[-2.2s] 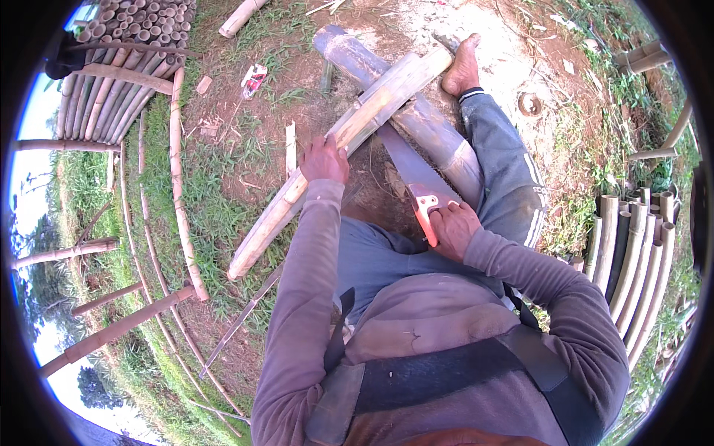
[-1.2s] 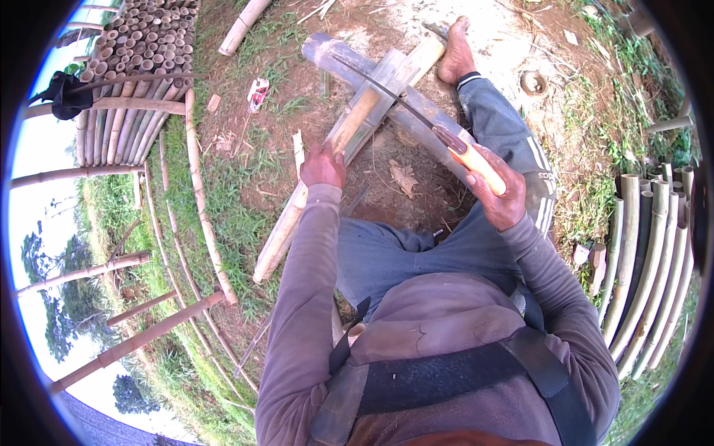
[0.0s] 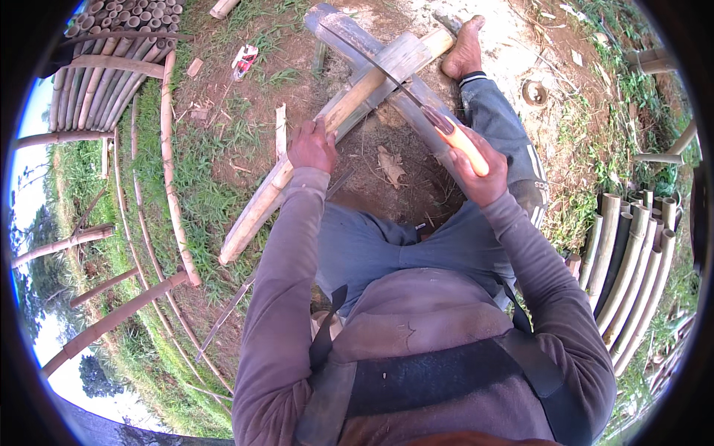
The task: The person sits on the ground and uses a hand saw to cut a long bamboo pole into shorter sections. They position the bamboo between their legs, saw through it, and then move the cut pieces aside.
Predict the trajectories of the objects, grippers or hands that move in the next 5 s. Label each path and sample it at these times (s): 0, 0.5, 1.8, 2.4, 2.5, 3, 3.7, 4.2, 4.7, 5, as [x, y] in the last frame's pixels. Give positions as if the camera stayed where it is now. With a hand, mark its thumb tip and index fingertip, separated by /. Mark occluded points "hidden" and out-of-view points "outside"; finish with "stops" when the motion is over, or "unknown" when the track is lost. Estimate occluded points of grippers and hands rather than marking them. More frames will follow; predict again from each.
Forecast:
hand saw with orange handle: [411, 98] [389, 78] [419, 55] [417, 49] [453, 88] [401, 43] [448, 83] [466, 100] [471, 109] [421, 58]
thick pale green bamboo section: [340, 123] [307, 151] [317, 131] [317, 130] [312, 130] [311, 132] [320, 124] [317, 126] [319, 124] [319, 119]
thin bamboo measuring stick: [290, 163] [253, 266] [261, 246] stops
left hand: [334, 136]/[322, 118] [274, 246]/[261, 231] [361, 122]/[339, 90] [363, 122]/[342, 91] [362, 122]/[340, 91] [363, 122]/[340, 89] [380, 113]/[356, 83] [379, 111]/[355, 79] [375, 111]/[351, 80] [374, 108]/[350, 75]
right hand: [451, 152]/[461, 127] [432, 129]/[437, 105] [458, 104]/[467, 79] [457, 96]/[466, 76] [495, 144]/[502, 119] [438, 91]/[447, 62] [495, 152]/[504, 124] [508, 168]/[515, 141] [514, 181]/[524, 148] [457, 107]/[464, 82]

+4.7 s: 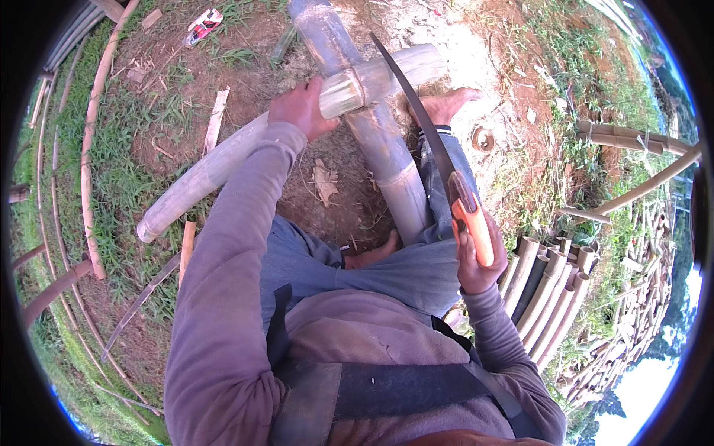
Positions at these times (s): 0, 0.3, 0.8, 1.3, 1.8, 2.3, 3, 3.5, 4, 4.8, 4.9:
hand saw with orange handle: [441, 154] [410, 88] [405, 82] [405, 73] [398, 62] [395, 56] [441, 158] [440, 156] [439, 155] [394, 56] [406, 83]
right hand: [464, 231]/[481, 204] [428, 149]/[442, 126] [425, 143]/[439, 119] [421, 132]/[437, 106] [423, 118]/[435, 98] [420, 112]/[433, 92] [469, 243]/[487, 213] [466, 238]/[482, 212] [466, 238]/[482, 209] [410, 108]/[424, 87] [424, 137]/[440, 112]

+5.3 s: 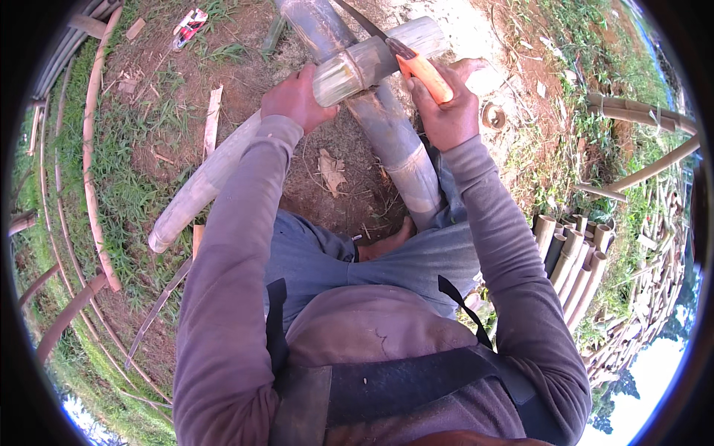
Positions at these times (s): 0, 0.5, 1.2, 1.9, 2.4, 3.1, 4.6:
hand saw with orange handle: [386, 40] [381, 34] [426, 107] [430, 112] [434, 121] [399, 73] [503, 102]
thick pale green bamboo section: [273, 117] [274, 118] [269, 120] [275, 116] [275, 116] [274, 117] [294, 105]
left hand: [330, 109]/[310, 70] [332, 109]/[312, 70] [325, 111]/[305, 73] [330, 110]/[309, 69] [329, 109]/[307, 71] [329, 108]/[305, 67] [318, 116]/[297, 76]
right hand: [410, 88]/[423, 61] [412, 86]/[422, 83] [456, 170]/[464, 162] [457, 180]/[465, 168] [458, 181]/[467, 171] [429, 125]/[438, 120] [422, 56]/[456, 45]

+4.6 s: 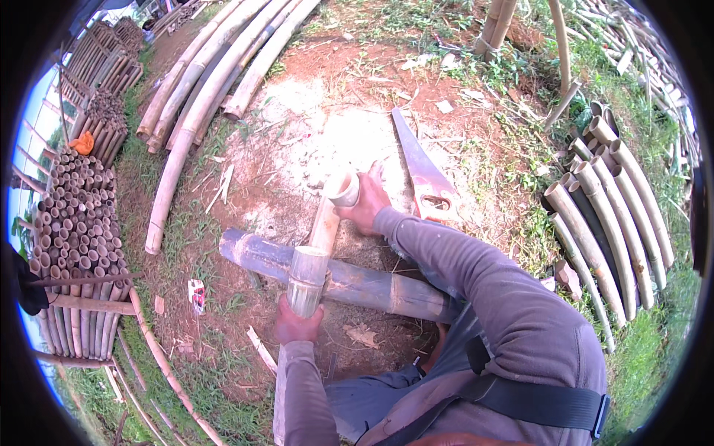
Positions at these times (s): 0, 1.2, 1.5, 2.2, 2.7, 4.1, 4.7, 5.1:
thick pale green bamboo section: [299, 314] [314, 299] [438, 274] [600, 270] [582, 258] [576, 235] stops
short bamboo offcut: [344, 187] [320, 176] stops
left hand: [320, 309]/[285, 295] [328, 366]/[295, 343] [432, 345]/[425, 302] [299, 361]/[277, 347] [337, 371]/[318, 361] [367, 377]/[351, 371] [367, 378]/[351, 372] [351, 376]/[335, 370]
right hand: [340, 213]/[353, 175] [384, 358]/[382, 331] [431, 341]/[401, 299] [614, 271]/[599, 271] [587, 273]/[595, 285] [440, 322]/[439, 305] [430, 231]/[429, 213] [429, 204]/[425, 186]

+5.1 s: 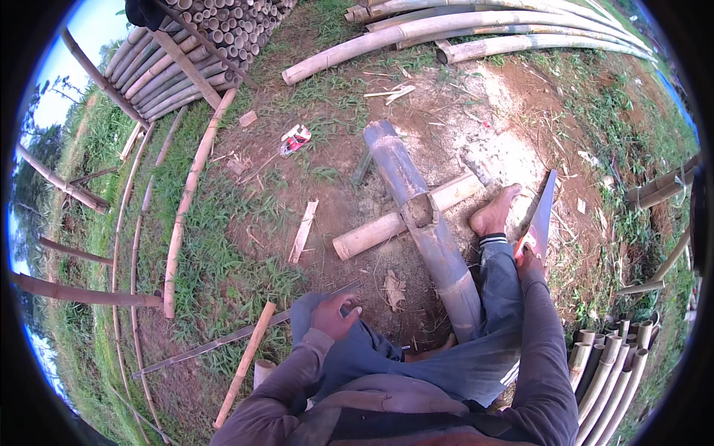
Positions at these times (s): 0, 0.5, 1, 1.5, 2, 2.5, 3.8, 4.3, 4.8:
hand saw with orange handle: [540, 221] [423, 102] [285, 91] [332, 135] [343, 193] [490, 170] [540, 227] [556, 241] [550, 249]
long pale bamboo pole: [430, 27] [430, 27] [430, 27] [452, 60] [448, 96] [451, 84] [494, 96] [534, 139] [536, 147]
left hand: [356, 310]/[349, 295] [277, 249]/[252, 245] [286, 250]/[257, 247] [285, 249]/[258, 246] [245, 221]/[240, 226] [307, 145]/[312, 152] [352, 199]/[330, 161] [387, 235]/[382, 196] [363, 275]/[352, 218]
right hand: [518, 257]/[527, 243] [452, 161]/[453, 146] [301, 100]/[296, 95] [364, 154]/[355, 146] [378, 248]/[370, 236] [493, 234]/[502, 227] [518, 270]/[531, 260] [528, 276]/[536, 271] [493, 221]/[489, 217]

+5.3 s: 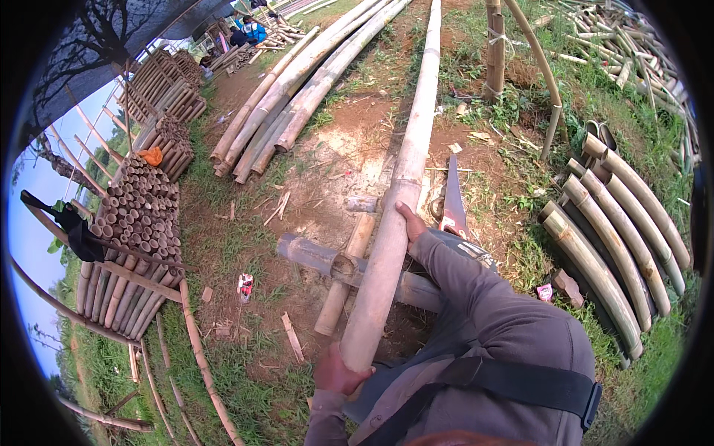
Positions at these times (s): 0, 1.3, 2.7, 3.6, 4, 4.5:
long pale bamboo pole: [408, 173] [382, 300] [353, 216] stops
left hand: [370, 374]/[336, 350] [329, 409]/[313, 385] [369, 376]/[349, 369] [274, 426]/[269, 428] [309, 402]/[319, 381] [295, 396]/[304, 376]
right hand: [394, 207]/[389, 214] [364, 242]/[360, 252] [421, 324]/[417, 310] [418, 332]/[414, 320] [427, 331]/[421, 320] [428, 329]/[422, 315]

